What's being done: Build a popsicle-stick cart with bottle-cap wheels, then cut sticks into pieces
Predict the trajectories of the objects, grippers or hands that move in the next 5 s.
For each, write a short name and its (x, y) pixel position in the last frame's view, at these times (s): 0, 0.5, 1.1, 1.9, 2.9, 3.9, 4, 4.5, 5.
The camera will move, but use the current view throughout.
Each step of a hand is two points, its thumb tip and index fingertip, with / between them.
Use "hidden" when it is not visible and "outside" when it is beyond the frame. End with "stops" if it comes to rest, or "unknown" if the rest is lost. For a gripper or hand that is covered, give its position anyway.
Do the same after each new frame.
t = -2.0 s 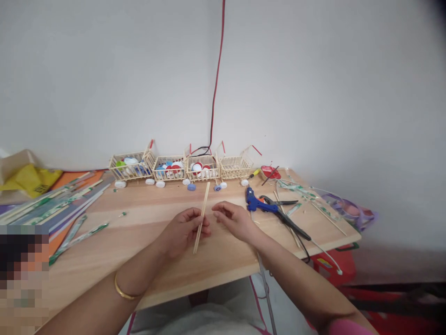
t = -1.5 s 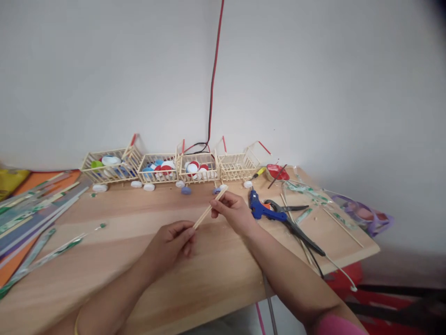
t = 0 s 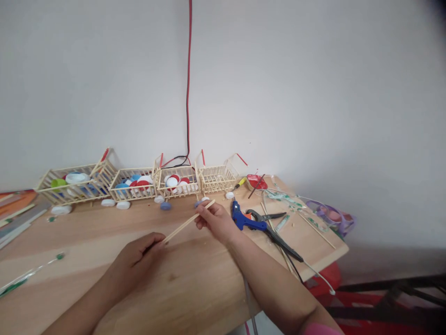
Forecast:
pair of thin wooden sticks: (185, 225) (187, 236) (180, 262) (189, 226) (175, 224) (175, 224) (173, 234) (192, 218) (187, 231)
left hand: (165, 242)/(167, 248) (175, 255)/(182, 260) (175, 263)/(182, 266) (167, 245)/(173, 251) (144, 227)/(149, 233) (152, 236)/(155, 236) (152, 241)/(158, 240) (153, 240)/(158, 230) (167, 250)/(173, 252)
right hand: (198, 208)/(198, 212) (183, 243)/(181, 243) (172, 271)/(171, 265) (186, 229)/(186, 231) (196, 217)/(198, 220) (197, 222)/(194, 221) (193, 231)/(192, 234) (186, 228)/(186, 233) (180, 241)/(181, 246)

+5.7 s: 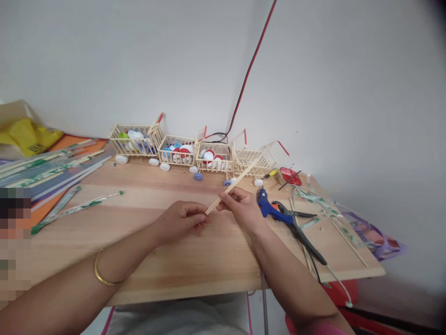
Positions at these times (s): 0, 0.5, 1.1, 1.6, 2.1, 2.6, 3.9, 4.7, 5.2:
pair of thin wooden sticks: (226, 192) (222, 197) (220, 203) (209, 206) (205, 203) (203, 203) (201, 206) (197, 210) (202, 212)
black cutting pliers: (293, 221) (293, 221) (293, 221) (293, 221) (296, 221) (297, 219) (239, 211) (217, 207) (208, 201)
left hand: (208, 217)/(209, 223) (212, 229)/(212, 231) (212, 223)/(209, 229) (214, 210)/(209, 220) (210, 209)/(205, 214) (209, 210)/(204, 211) (204, 218)/(206, 219) stops
right hand: (220, 194)/(221, 199) (215, 201)/(216, 205) (223, 193)/(223, 199) (205, 206)/(207, 208) (298, 227)/(305, 226) (298, 232)/(301, 231) (257, 237)/(250, 240) (202, 250)/(199, 220) (200, 224)/(215, 200)

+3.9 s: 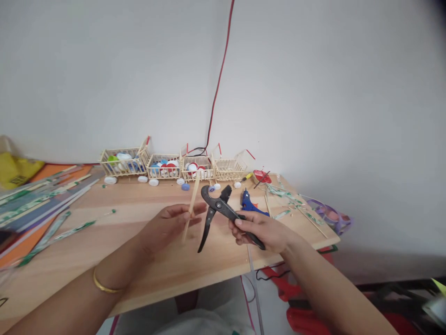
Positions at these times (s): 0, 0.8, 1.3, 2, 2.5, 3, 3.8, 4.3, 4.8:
pair of thin wooden sticks: (191, 207) (188, 211) (192, 212) (189, 213) (180, 201) (177, 211) (179, 209) (197, 205) (197, 213)
black cutting pliers: (222, 208) (203, 209) (196, 207) (199, 214) (211, 211) (199, 208) (194, 208) (221, 187) (222, 196)
left hand: (194, 214)/(195, 217) (192, 216)/(195, 216) (194, 215)/(196, 216) (191, 217)/(192, 220) (184, 201)/(183, 204) (183, 201)/(179, 205) (185, 204)/(180, 208) (196, 216)/(197, 222) (199, 228)/(202, 228)
right hand: (235, 221)/(231, 227) (195, 242)/(190, 220) (192, 226)/(202, 204) (209, 246)/(201, 203) (205, 239)/(201, 216) (182, 242)/(195, 206) (178, 243)/(185, 211) (199, 207)/(207, 195) (199, 212)/(204, 205)

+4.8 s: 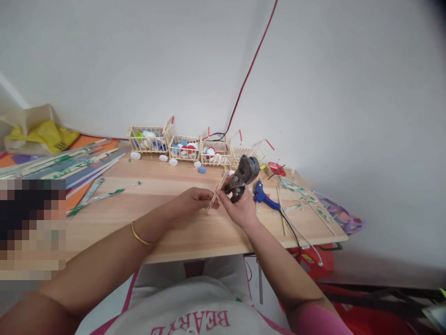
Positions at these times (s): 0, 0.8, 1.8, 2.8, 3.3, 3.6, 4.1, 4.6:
pair of thin wooden sticks: (217, 192) (222, 197) (205, 190) (213, 183) (208, 183) (203, 180) (202, 182) (204, 193)
black cutting pliers: (241, 179) (251, 179) (221, 192) (235, 167) (230, 197) (229, 197) (227, 195) (220, 198)
left hand: (217, 205)/(219, 206) (220, 212)/(220, 212) (212, 192)/(211, 192) (213, 187)/(212, 194) (211, 185)/(209, 191) (207, 181)/(207, 185) (207, 182)/(207, 187) (211, 188)/(207, 196)
right hand: (220, 190)/(224, 185) (226, 192)/(235, 182) (208, 216)/(215, 196) (216, 183)/(221, 180) (234, 216)/(226, 200) (232, 218)/(224, 200) (232, 217)/(221, 202) (223, 216)/(219, 210)

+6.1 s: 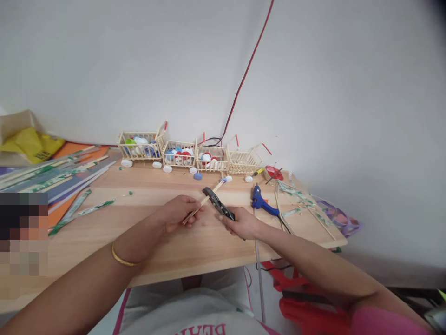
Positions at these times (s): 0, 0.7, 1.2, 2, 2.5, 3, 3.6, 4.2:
pair of thin wooden sticks: (204, 201) (202, 198) (202, 192) (198, 188) (196, 189) (205, 194) (209, 199) (212, 198)
black cutting pliers: (220, 205) (215, 203) (217, 203) (220, 195) (212, 194) (219, 205) (246, 185) (228, 177)
left hand: (206, 206)/(203, 212) (202, 203)/(196, 211) (200, 198)/(196, 206) (209, 196)/(205, 200) (208, 198)/(207, 202) (213, 206)/(212, 210) (209, 200)/(209, 211) (213, 208)/(215, 211)
right hand: (218, 217)/(223, 222) (215, 215)/(219, 217) (213, 217)/(211, 209) (214, 210)/(222, 192) (239, 200)/(226, 187) (246, 240)/(205, 211) (231, 203)/(232, 189) (213, 200)/(216, 187)

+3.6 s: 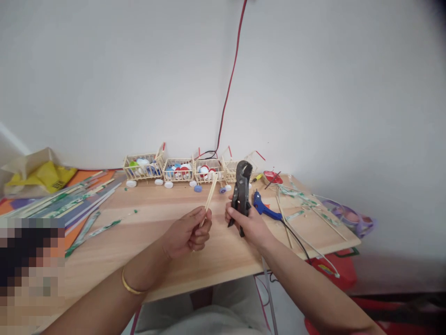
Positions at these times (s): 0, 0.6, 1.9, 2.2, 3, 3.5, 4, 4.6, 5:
pair of thin wooden sticks: (206, 209) (210, 208) (208, 206) (207, 208) (209, 212) (200, 199) (205, 210) (200, 217) (199, 220)
black cutting pliers: (241, 193) (222, 186) (233, 178) (220, 187) (231, 194) (230, 200) (221, 212) (219, 217) (220, 220)
left hand: (206, 210)/(208, 220) (212, 218)/(215, 221) (208, 212)/(208, 222) (209, 214)/(210, 222) (210, 217)/(213, 224) (202, 204)/(203, 209) (207, 213)/(206, 220) (206, 219)/(203, 223) (208, 222)/(203, 226)
right hand: (228, 211)/(229, 198) (210, 209)/(213, 197) (212, 204)/(217, 199) (211, 206)/(211, 193) (213, 208)/(215, 203) (232, 220)/(230, 202) (228, 235)/(221, 223) (220, 231)/(225, 233) (220, 235)/(226, 238)

